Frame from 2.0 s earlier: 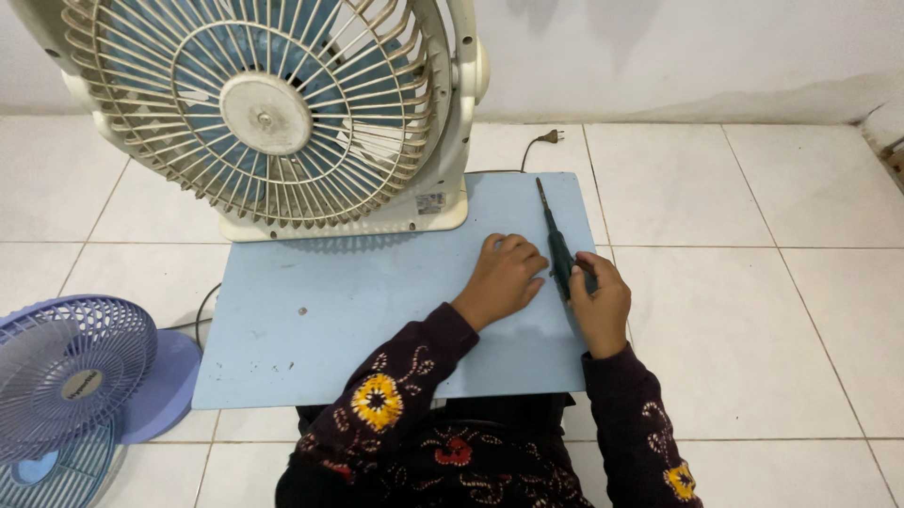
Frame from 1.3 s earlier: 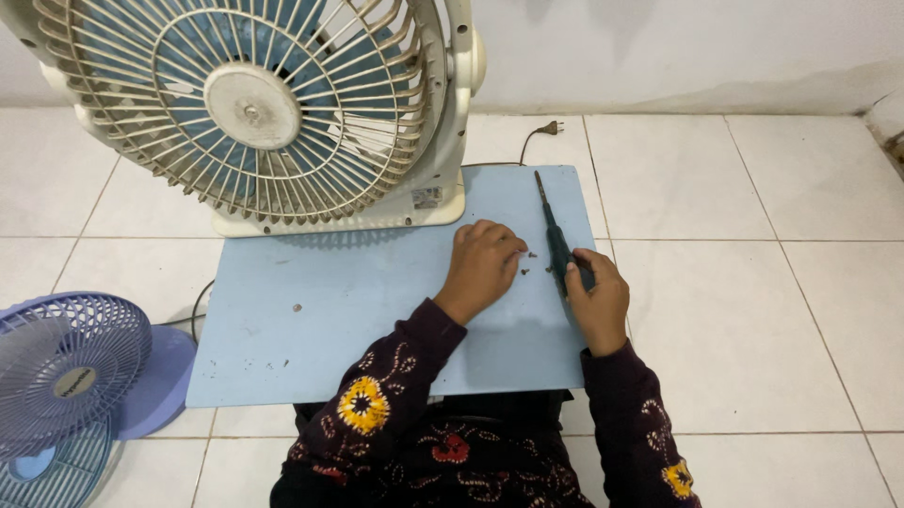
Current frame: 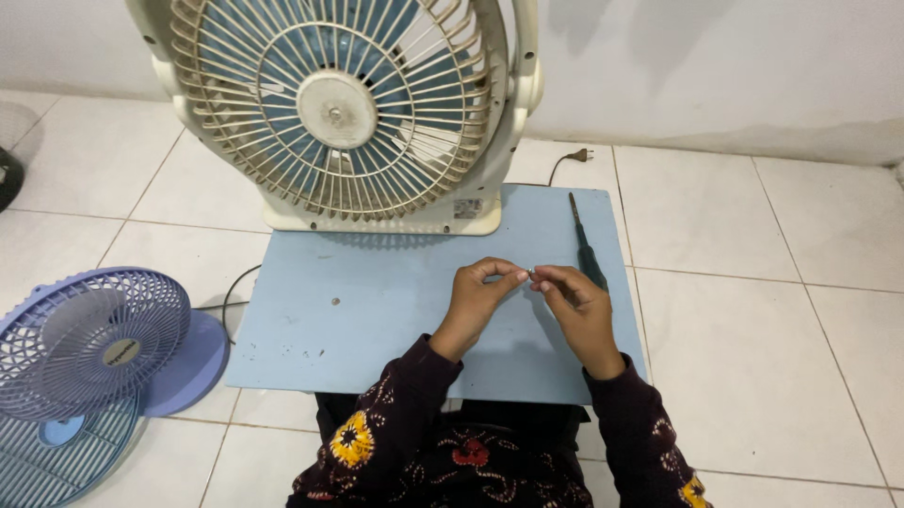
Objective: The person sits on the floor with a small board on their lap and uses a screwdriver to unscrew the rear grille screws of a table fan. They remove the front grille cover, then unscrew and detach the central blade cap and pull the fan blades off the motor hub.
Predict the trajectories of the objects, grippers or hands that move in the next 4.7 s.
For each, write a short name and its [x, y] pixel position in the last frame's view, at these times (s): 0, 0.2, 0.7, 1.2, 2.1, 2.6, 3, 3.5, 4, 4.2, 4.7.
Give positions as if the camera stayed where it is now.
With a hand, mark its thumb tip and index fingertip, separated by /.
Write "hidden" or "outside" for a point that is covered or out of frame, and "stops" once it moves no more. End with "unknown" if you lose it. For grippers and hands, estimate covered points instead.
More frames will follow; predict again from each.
dark green screwdriver: [585, 250] [585, 250] [585, 250] [585, 250] [585, 250] [585, 250] [585, 250] [575, 261] [598, 241] [608, 228] [545, 209]
small metal screw: [530, 274] [523, 275] [529, 184] [489, 103] [492, 99] [490, 107] stops
left hand: [523, 276]/[524, 277] [519, 277]/[521, 278] [482, 247]/[491, 244] [439, 245]/[433, 213] [440, 248]/[431, 208] [439, 245]/[434, 207] [438, 245]/[440, 211] [469, 272]/[484, 252] [471, 263]/[484, 246] [476, 242]/[487, 224] [496, 204]/[500, 177]
right hand: [544, 285]/[536, 269] [537, 284]/[530, 271] [540, 198]/[542, 190] [509, 123]/[506, 115] [506, 116]/[510, 112] [516, 132]/[513, 116] [604, 215]/[607, 200] [591, 277]/[602, 269] [607, 259]/[607, 252] [613, 270]/[598, 244] [555, 248]/[555, 227]

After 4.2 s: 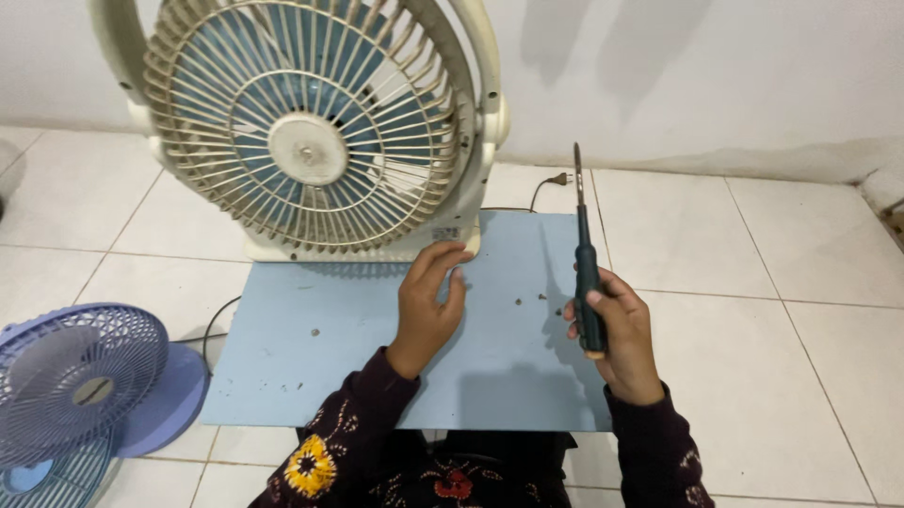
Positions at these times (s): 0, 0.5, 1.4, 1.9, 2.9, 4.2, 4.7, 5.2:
dark green screwdriver: [585, 254] [522, 238] [522, 238] [522, 239] [513, 232] [507, 230] [523, 218] [520, 216]
small metal screw: [462, 148] [462, 148] [462, 148] [462, 148] [461, 151] [451, 153] [453, 153] [446, 159]
left hand: [458, 272]/[467, 254] [476, 235]/[479, 208] [494, 205]/[474, 169] [508, 195]/[471, 150] [494, 191]/[476, 154] [490, 203]/[500, 201] [513, 213]/[508, 193] [505, 198]/[503, 182]
right hand: [592, 295]/[577, 269] [534, 276]/[534, 255] [532, 275]/[532, 254] [531, 274]/[533, 252] [518, 264]/[530, 234] [521, 299]/[550, 266] [553, 262]/[585, 280] [544, 297]/[568, 246]

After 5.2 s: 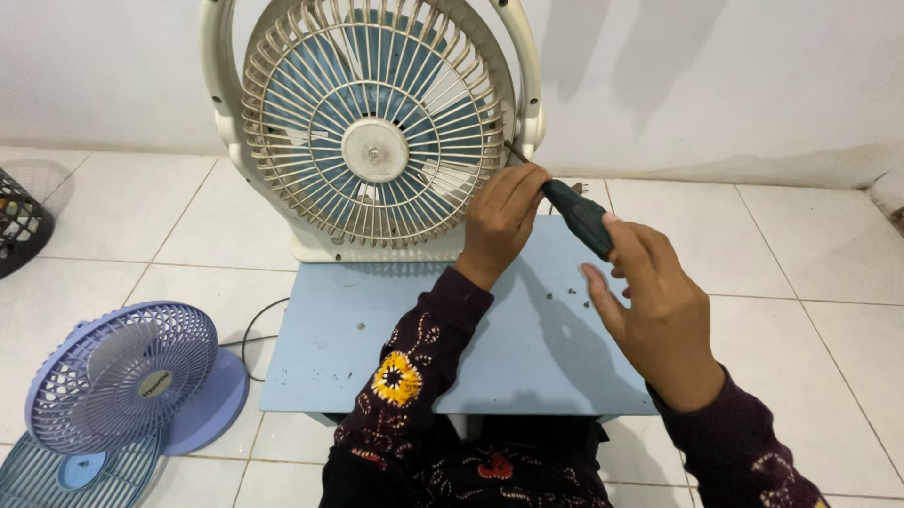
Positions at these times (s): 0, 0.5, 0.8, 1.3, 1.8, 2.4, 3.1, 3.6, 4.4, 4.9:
dark green screwdriver: [562, 198] [567, 205] [568, 210] [551, 211] [558, 208] [559, 206] [556, 206] [562, 206] [554, 210] [547, 226]
left hand: [543, 186]/[542, 171] [557, 208]/[560, 181] [563, 211]/[569, 189] [544, 212]/[551, 183] [554, 209]/[559, 183] [554, 209]/[556, 177] [547, 204]/[553, 180] [550, 211]/[552, 178] [513, 210]/[518, 183] [477, 215]/[444, 186]
right hand: [587, 269]/[611, 219] [595, 260]/[628, 271] [601, 261]/[626, 281] [586, 272]/[589, 242] [561, 266]/[605, 263] [573, 272]/[606, 238] [590, 275]/[593, 231] [584, 259]/[624, 271] [575, 263]/[607, 270] [558, 285]/[594, 250]

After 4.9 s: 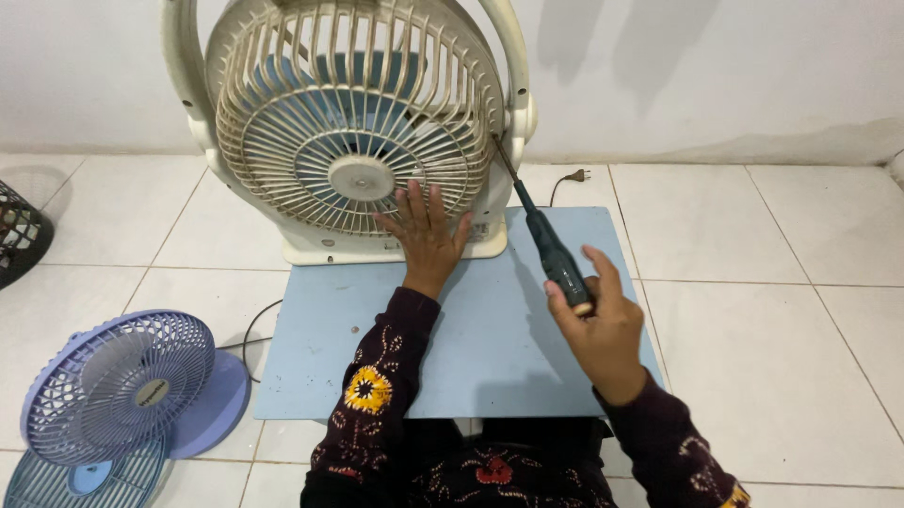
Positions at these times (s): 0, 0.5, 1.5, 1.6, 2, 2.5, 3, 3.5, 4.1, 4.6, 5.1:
dark green screwdriver: [538, 224] [519, 235] [500, 235] [499, 235] [506, 233] [506, 233] [509, 231] [509, 229] stops
left hand: [470, 213]/[433, 185] [478, 234]/[478, 227] [503, 216]/[507, 220] [500, 215]/[512, 217] [503, 218]/[517, 214] stops
right hand: [551, 286]/[588, 248] [531, 288]/[531, 280] [501, 295]/[503, 283] [509, 292]/[499, 285] [528, 286]/[497, 281] [498, 296]/[528, 267] [532, 277]/[507, 265] [497, 287]/[523, 278] [520, 275]/[508, 274] [507, 286]/[512, 276] [526, 275]/[513, 272]

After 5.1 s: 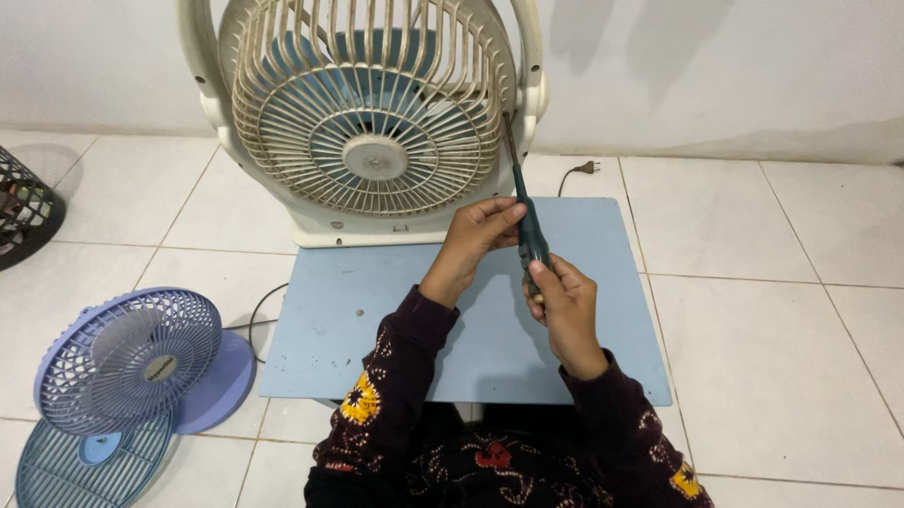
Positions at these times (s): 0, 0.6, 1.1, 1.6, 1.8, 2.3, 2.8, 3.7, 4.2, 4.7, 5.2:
dark green screwdriver: [525, 214] [544, 234] [618, 250] [621, 249] [622, 248] [617, 252] [609, 261] [581, 282] [570, 288] [563, 286] [541, 290]
small metal screw: hidden hidden [557, 285] [557, 285] [557, 285] [557, 285] [557, 285] [491, 229] [491, 236] [483, 238] [467, 236]
left hand: [518, 208]/[525, 207] [511, 216]/[521, 211] [400, 140]/[380, 107] [406, 114]/[366, 67] [405, 154]/[374, 119] [412, 193]/[366, 161] [545, 264]/[550, 250] [484, 234]/[490, 232] [482, 233]/[491, 234] [476, 234]/[485, 236] [459, 231]/[467, 230]
right hand: [535, 264]/[522, 261] [566, 284]/[550, 289] [630, 302]/[626, 288] [620, 295]/[633, 285] [620, 294]/[628, 289] [620, 293]/[627, 283] [613, 298]/[630, 279] [624, 317]/[611, 299] [625, 322]/[604, 305] [605, 323]/[602, 297] [592, 322]/[573, 309]

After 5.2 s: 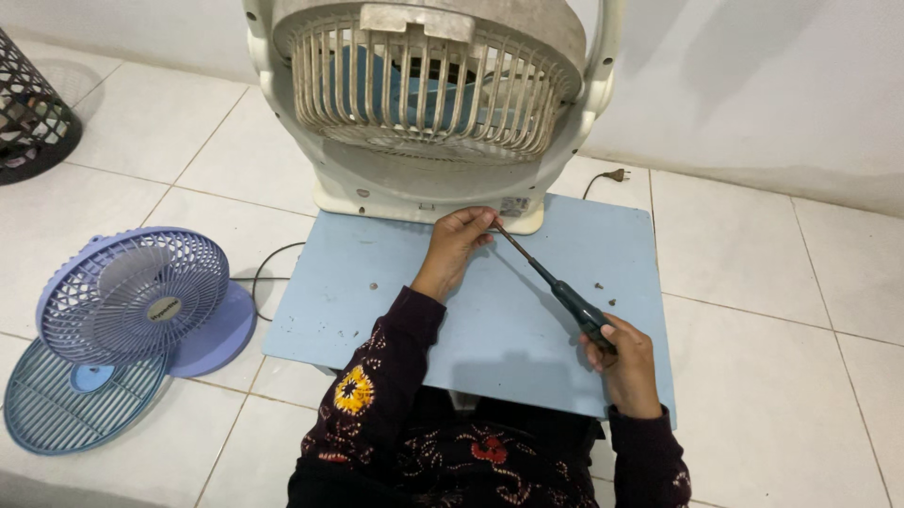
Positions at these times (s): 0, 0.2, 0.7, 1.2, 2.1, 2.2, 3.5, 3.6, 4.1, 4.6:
dark green screwdriver: [559, 288] [543, 300] [515, 295] [506, 297] [477, 204] [467, 198] [490, 172] [499, 159] [544, 120] [554, 86]
cream table fan with blue blades: [425, 103] [425, 103] [425, 103] [425, 103] [425, 103] [429, 100] [443, 81] [441, 78] [442, 71] [450, 71]
small metal screw: [494, 222] [490, 227] [464, 221] [455, 221] [433, 63] [418, 50] [446, 10] outside outside outside
left hand: [487, 215]/[494, 216] [478, 217]/[487, 218] [452, 213]/[463, 214] [433, 209]/[456, 204] [355, 93]/[327, 53] [397, 85]/[353, 4] outside outside outside outside
right hand: [607, 329]/[589, 312] [560, 341]/[556, 311] [523, 334]/[528, 298] [523, 335]/[513, 307] [500, 256]/[478, 228] [491, 251]/[472, 220] [513, 233]/[493, 202] [523, 218]/[502, 191] [570, 177]/[557, 151] [575, 146]/[572, 115]

